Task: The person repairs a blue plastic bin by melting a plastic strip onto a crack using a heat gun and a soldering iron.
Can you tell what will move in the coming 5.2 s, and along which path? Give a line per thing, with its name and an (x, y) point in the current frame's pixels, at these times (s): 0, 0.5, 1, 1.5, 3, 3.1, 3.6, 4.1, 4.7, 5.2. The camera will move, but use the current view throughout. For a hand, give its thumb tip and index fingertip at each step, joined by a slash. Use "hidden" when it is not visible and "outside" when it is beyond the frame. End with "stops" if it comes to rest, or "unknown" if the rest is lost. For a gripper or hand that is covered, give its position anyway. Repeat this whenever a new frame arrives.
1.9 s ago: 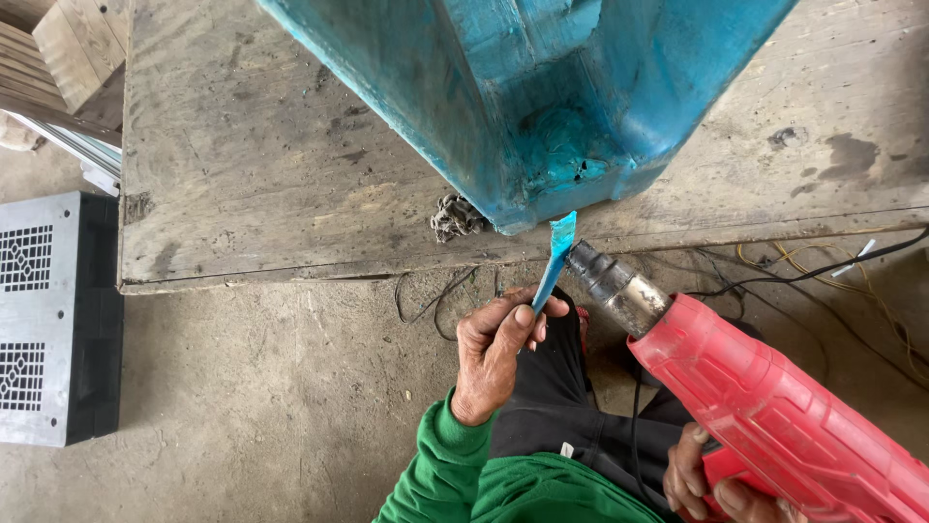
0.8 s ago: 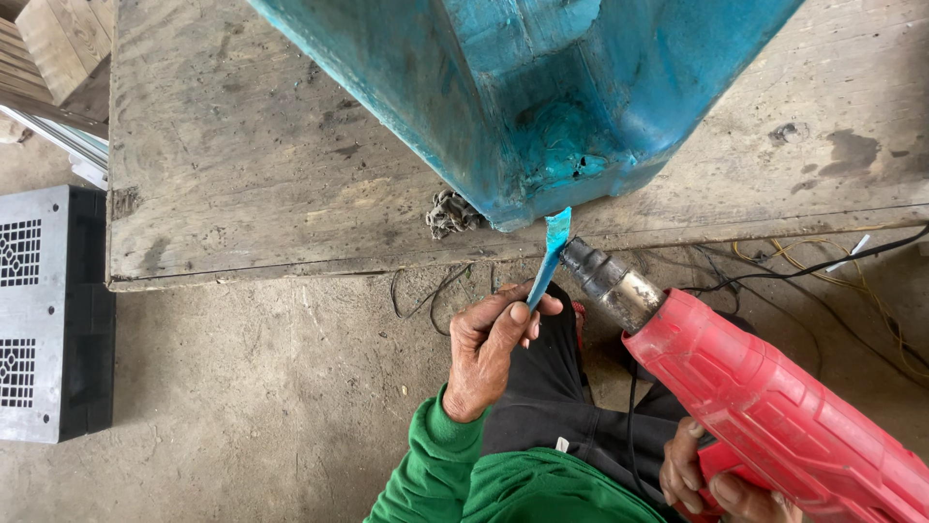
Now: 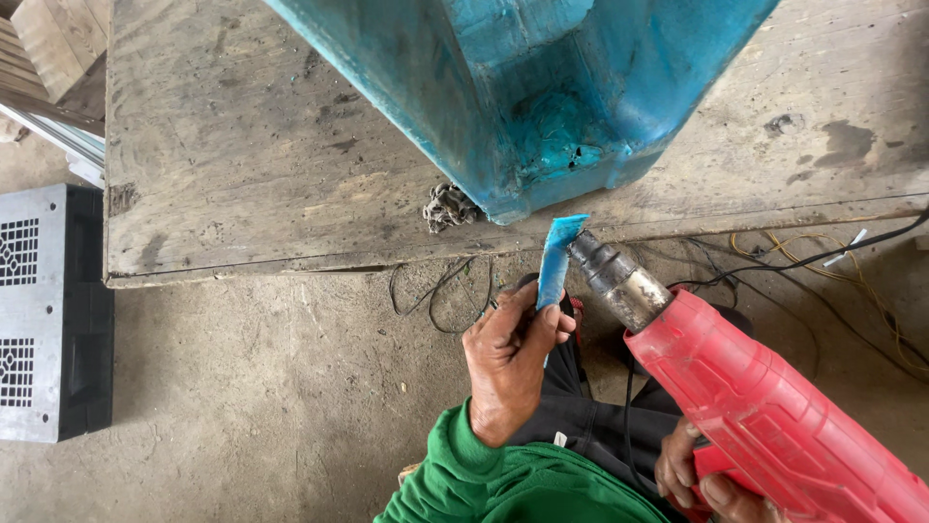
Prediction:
blue plastic strip: (553, 272) (557, 270) (557, 269) (558, 268) (551, 268) (554, 269) (561, 280) (568, 265) (567, 256) (585, 265)
red heat gun: (761, 404) (769, 397) (775, 407) (778, 403) (786, 404) (785, 407) (797, 397) (793, 399) (799, 405) (860, 401)
left hand: (552, 309)/(553, 285) (559, 321)/(548, 285) (553, 318)/(546, 284) (553, 318)/(546, 284) (549, 320)/(544, 285) (549, 321)/(543, 287) (554, 322)/(559, 305) (566, 304)/(568, 278) (565, 293)/(570, 281) (583, 301)/(590, 284)
right hand: (703, 487)/(689, 471) (709, 485)/(685, 415) (706, 495)/(688, 476) (709, 492)/(693, 476) (719, 493)/(688, 455) (712, 494)/(690, 478) (736, 487)/(710, 405) (735, 475)/(709, 407) (730, 473)/(702, 410) (732, 479)/(710, 414)

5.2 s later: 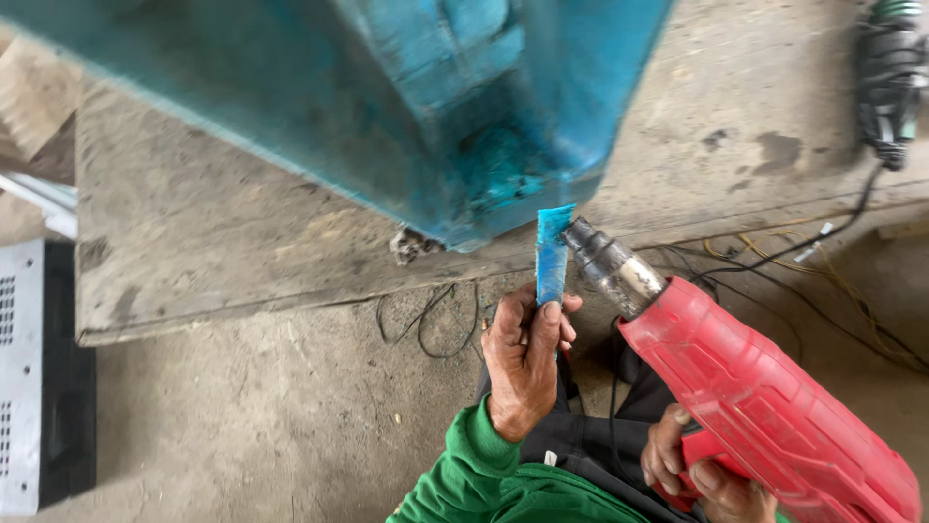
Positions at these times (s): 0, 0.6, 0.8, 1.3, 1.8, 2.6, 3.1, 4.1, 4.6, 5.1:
blue plastic strip: (550, 272) (845, 219) outside outside (601, 134) hidden hidden (826, 167) (901, 80) (882, 87)
red heat gun: (745, 385) outside hidden hidden hidden hidden hidden hidden hidden hidden
green-handled soldering iron: (893, 17) (893, 17) (893, 17) (893, 17) (893, 17) (893, 17) (893, 17) (893, 17) outside outside
large blue plastic bin: (443, 87) (443, 87) (443, 87) (443, 87) (443, 87) outside outside (557, 107) stops
left hand: (550, 307)/(557, 291) (845, 254)/(851, 246) outside outside (679, 94)/(711, 98) (466, 70)/(469, 42) (532, 87)/(494, 48) (829, 198)/(844, 190) (915, 97)/(918, 80) (885, 110)/(895, 106)
right hand: (708, 477)/(685, 412) outside outside outside outside outside outside outside outside outside

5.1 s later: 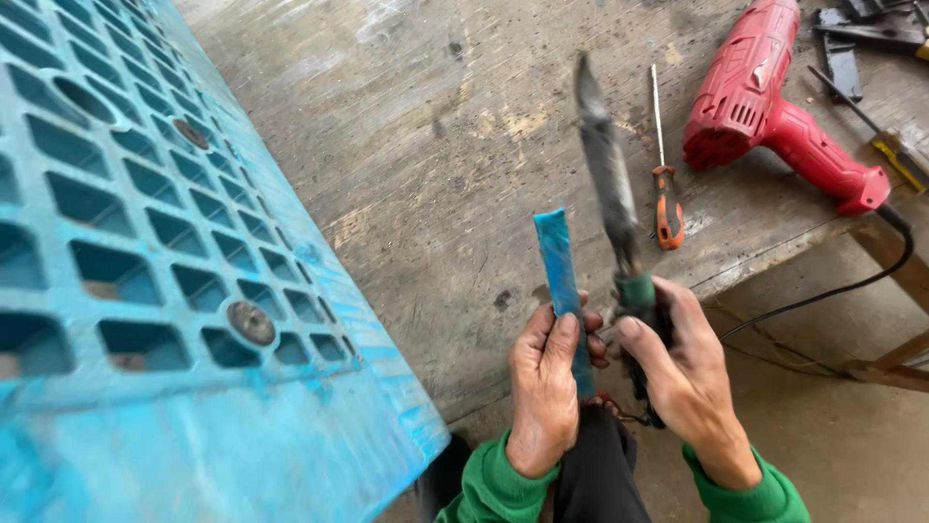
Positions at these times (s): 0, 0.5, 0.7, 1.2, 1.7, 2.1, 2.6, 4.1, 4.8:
blue plastic strip: (563, 291) (471, 498) outside outside outside outside outside stops
green-handled soldering iron: (627, 261) outside outside outside outside outside outside outside outside
left hand: (568, 316)/(584, 300) outside/(494, 502) outside outside outside outside outside stops
right hand: (626, 322)/(633, 281) outside outside outside outside outside outside outside outside

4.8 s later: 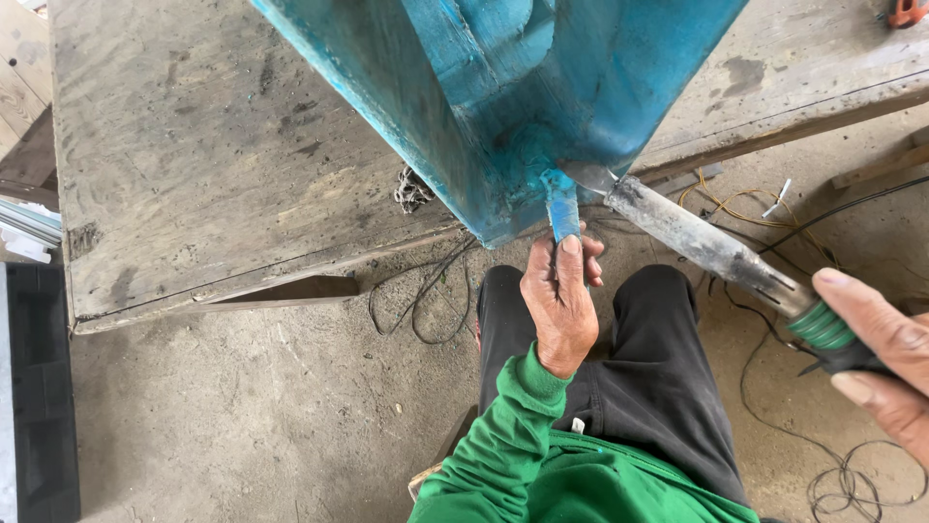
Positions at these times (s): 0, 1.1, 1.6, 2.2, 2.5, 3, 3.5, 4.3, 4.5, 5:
green-handled soldering iron: (777, 289) (782, 288) (751, 313) (675, 300) (678, 279) (684, 273) (693, 287) (759, 251) (775, 249) (776, 252)
right hand: (819, 372)/(823, 292) (847, 369)/(830, 271) (801, 384)/(800, 305) (701, 364)/(713, 301) (707, 335)/(713, 275) (707, 319)/(716, 269) (731, 356)/(737, 288) (824, 316)/(793, 232) (841, 324)/(816, 235) (840, 331)/(822, 245)

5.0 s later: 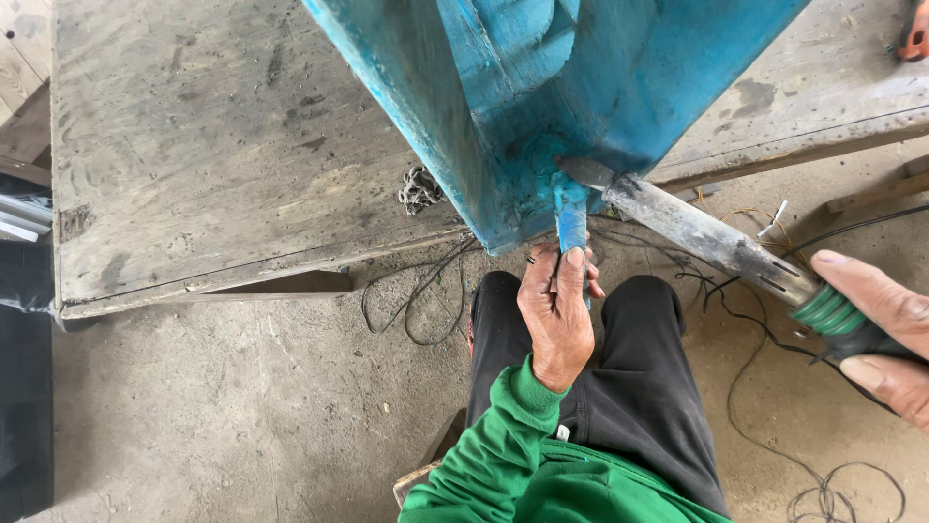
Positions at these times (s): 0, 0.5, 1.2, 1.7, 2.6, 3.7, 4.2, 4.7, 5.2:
green-handled soldering iron: (777, 276) (709, 323) (655, 312) (688, 284) (707, 275) (770, 279) (799, 303) (713, 288) (711, 258)
left hand: (574, 256)/(587, 244) (574, 253)/(586, 238) (578, 254)/(588, 247) (584, 252)/(592, 247) (583, 246)/(589, 243) (569, 250)/(580, 248) (576, 250)/(585, 236) (574, 234)/(593, 232) (573, 231)/(587, 228)
right hand: (835, 357)/(822, 272) (735, 393)/(758, 325) (661, 365)/(687, 313) (704, 330)/(720, 280) (729, 310)/(742, 265) (834, 363)/(820, 271) (816, 387)/(837, 318) (734, 333)/(749, 275) (732, 285)/(741, 234)

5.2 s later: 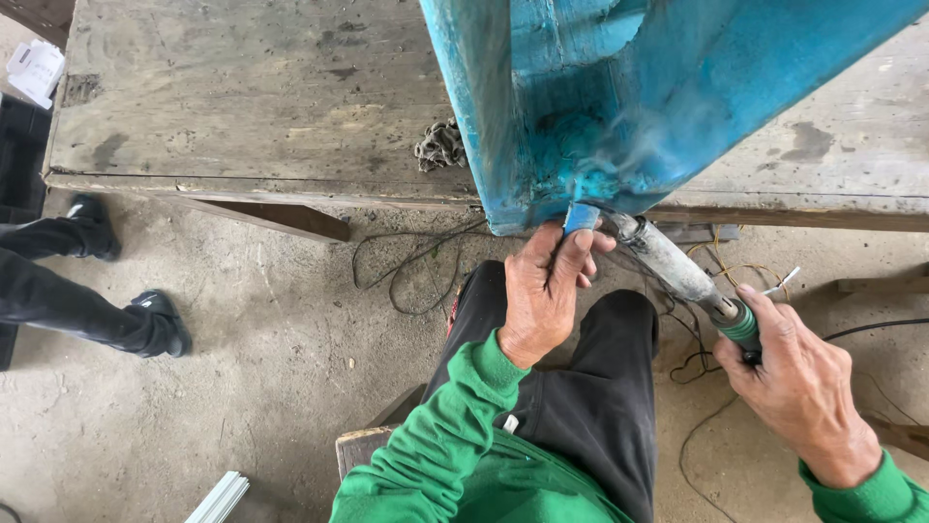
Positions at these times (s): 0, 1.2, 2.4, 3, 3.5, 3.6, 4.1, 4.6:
blue plastic strip: (579, 222) (581, 217) (574, 222) (578, 224) (579, 222) (579, 222) (573, 227) (497, 302)
green-handled soldering iron: (714, 302) (717, 297) (696, 313) (707, 300) (714, 300) (715, 300) (709, 304) (672, 342)
left hand: (583, 235)/(598, 236) (582, 232)/(597, 230) (580, 231)/(590, 232) (585, 233)/(595, 230) (582, 232)/(593, 229) (582, 234)/(591, 229) (575, 240)/(572, 217) (528, 272)/(517, 251)
right hand: (728, 334)/(753, 285) (727, 323)/(757, 279) (698, 338)/(727, 301) (706, 322)/(734, 284) (716, 322)/(743, 288) (717, 321)/(743, 288) (709, 329)/(737, 296) (656, 379)/(678, 342)

